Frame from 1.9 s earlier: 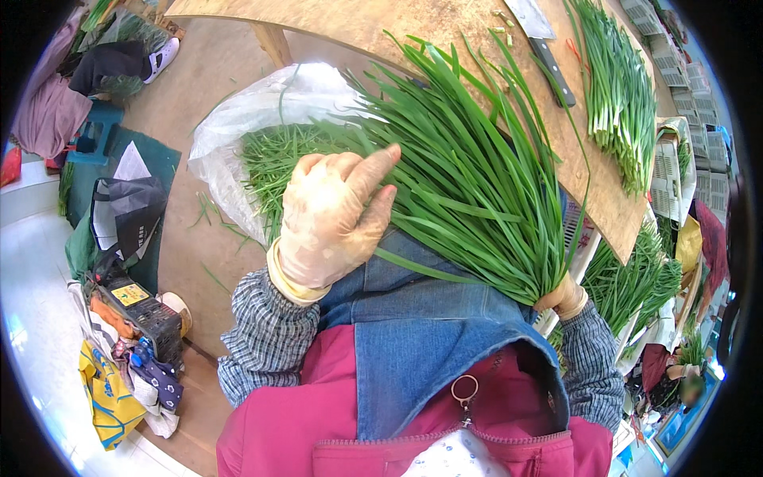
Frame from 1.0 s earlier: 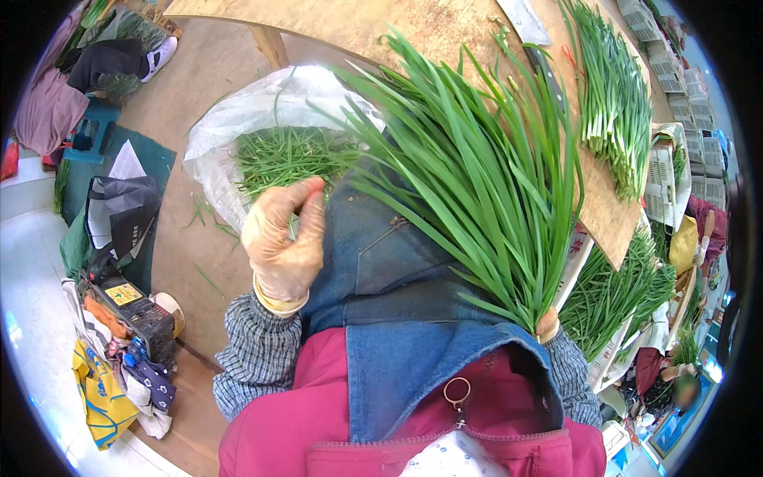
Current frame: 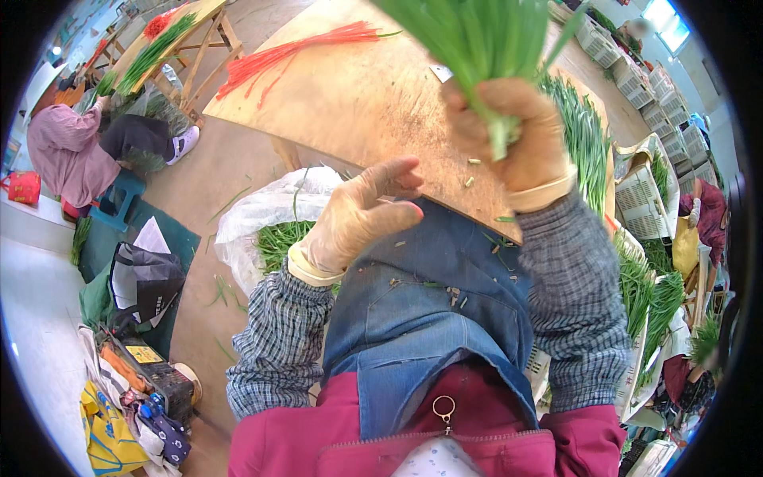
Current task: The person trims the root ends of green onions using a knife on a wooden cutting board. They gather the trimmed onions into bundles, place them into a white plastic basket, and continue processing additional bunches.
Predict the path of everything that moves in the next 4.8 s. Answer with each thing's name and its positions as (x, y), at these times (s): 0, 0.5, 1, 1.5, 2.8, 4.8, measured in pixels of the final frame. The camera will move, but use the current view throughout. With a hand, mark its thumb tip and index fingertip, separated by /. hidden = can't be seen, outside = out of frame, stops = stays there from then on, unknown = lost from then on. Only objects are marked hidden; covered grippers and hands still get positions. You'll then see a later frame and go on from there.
bunch of trimmed green onions: (483, 42) (363, 169) (370, 179) (363, 181) (397, 9) (546, 153)
left hand: (411, 210)/(412, 170) (382, 212)/(375, 194) (393, 224)/(379, 201) (394, 245)/(381, 221) (486, 96)/(479, 58) (583, 164)/(585, 157)
right hand: (487, 100)/(455, 100) (364, 266)/(361, 249) (395, 263)/(387, 239) (374, 209)/(379, 198) (477, 63)/(501, 40) (562, 138)/(550, 129)

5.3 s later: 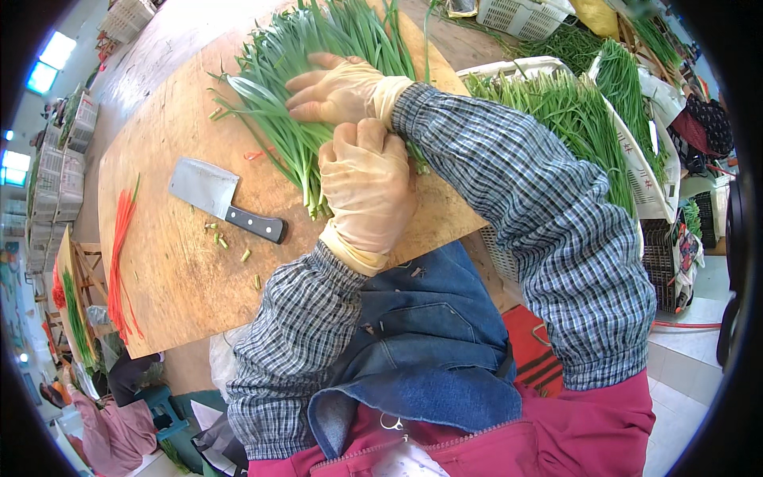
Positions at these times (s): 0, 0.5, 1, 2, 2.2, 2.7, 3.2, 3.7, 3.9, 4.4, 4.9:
bunch of trimmed green onions: (312, 113) (322, 126) (328, 111) (322, 105) stops
left hand: (396, 161)/(390, 149) (430, 300)/(413, 295) (305, 166)/(294, 149) (434, 262)/(441, 256) (446, 268)/(451, 262) (444, 264)/(450, 260) (460, 263)/(466, 259) (480, 259)/(483, 256) (494, 258)/(496, 255) (495, 262)/(495, 259) (509, 260)/(508, 260)
right hand: (297, 117)/(292, 108) (298, 113)/(291, 104) (292, 123)/(285, 83) (629, 235)/(628, 230) (607, 261)/(620, 250) (593, 250)/(622, 226) (596, 245)/(607, 221) (598, 244)/(600, 224) (603, 240)/(603, 226) (604, 207)/(609, 196) (600, 213)/(601, 221)

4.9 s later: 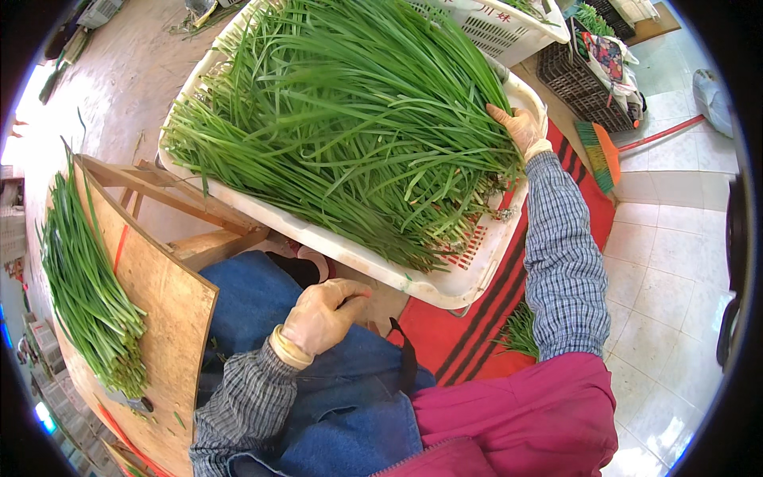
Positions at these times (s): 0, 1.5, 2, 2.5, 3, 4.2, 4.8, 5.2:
bunch of untrimmed green onions: (399, 83) (389, 75) (401, 97) (411, 102) (412, 108) (412, 152) (341, 194) (308, 216)
left hand: (362, 302)/(365, 294) (447, 172)/(479, 132) (439, 170)/(479, 132) (445, 175)/(491, 146) (438, 177)/(478, 155) (443, 247)/(431, 227) (371, 255)/(379, 232) (298, 277)/(310, 264)
right hand: (486, 107)/(494, 110) (453, 95)/(461, 100) (532, 134)/(532, 132) (481, 176)/(485, 146) (507, 129)/(497, 127) (446, 220)/(478, 157) (372, 319)/(399, 232) (367, 313)/(376, 250)

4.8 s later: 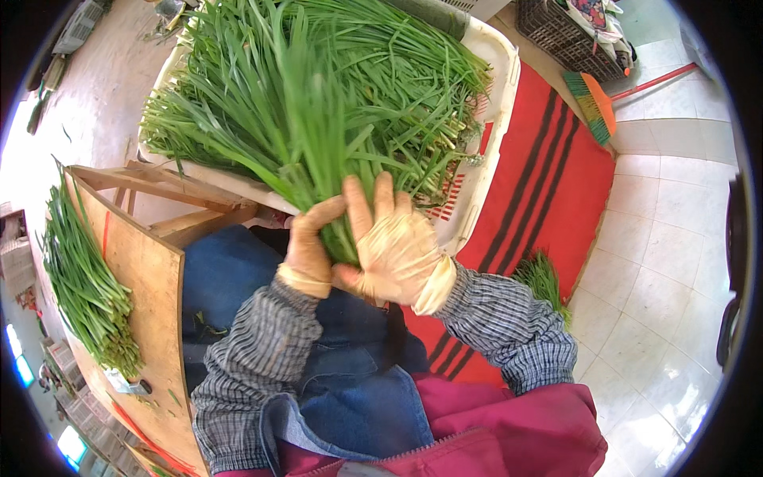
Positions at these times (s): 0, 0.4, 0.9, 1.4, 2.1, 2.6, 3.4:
bunch of untrimmed green onions: (304, 149) (279, 183) (279, 195) (276, 201) (281, 199) (282, 200) (281, 193)
left hand: (333, 204)/(344, 182) (270, 236)/(284, 224) (274, 233)/(285, 224) (271, 236)/(288, 221) (267, 232)/(281, 218) (267, 231)/(280, 220) (274, 234)/(294, 220)
right hand: (342, 272)/(360, 177) (329, 262)/(341, 200) (420, 157)/(434, 174) (320, 204)/(333, 215) (383, 232)/(389, 226) (370, 245)/(380, 242) (331, 218)/(327, 203)

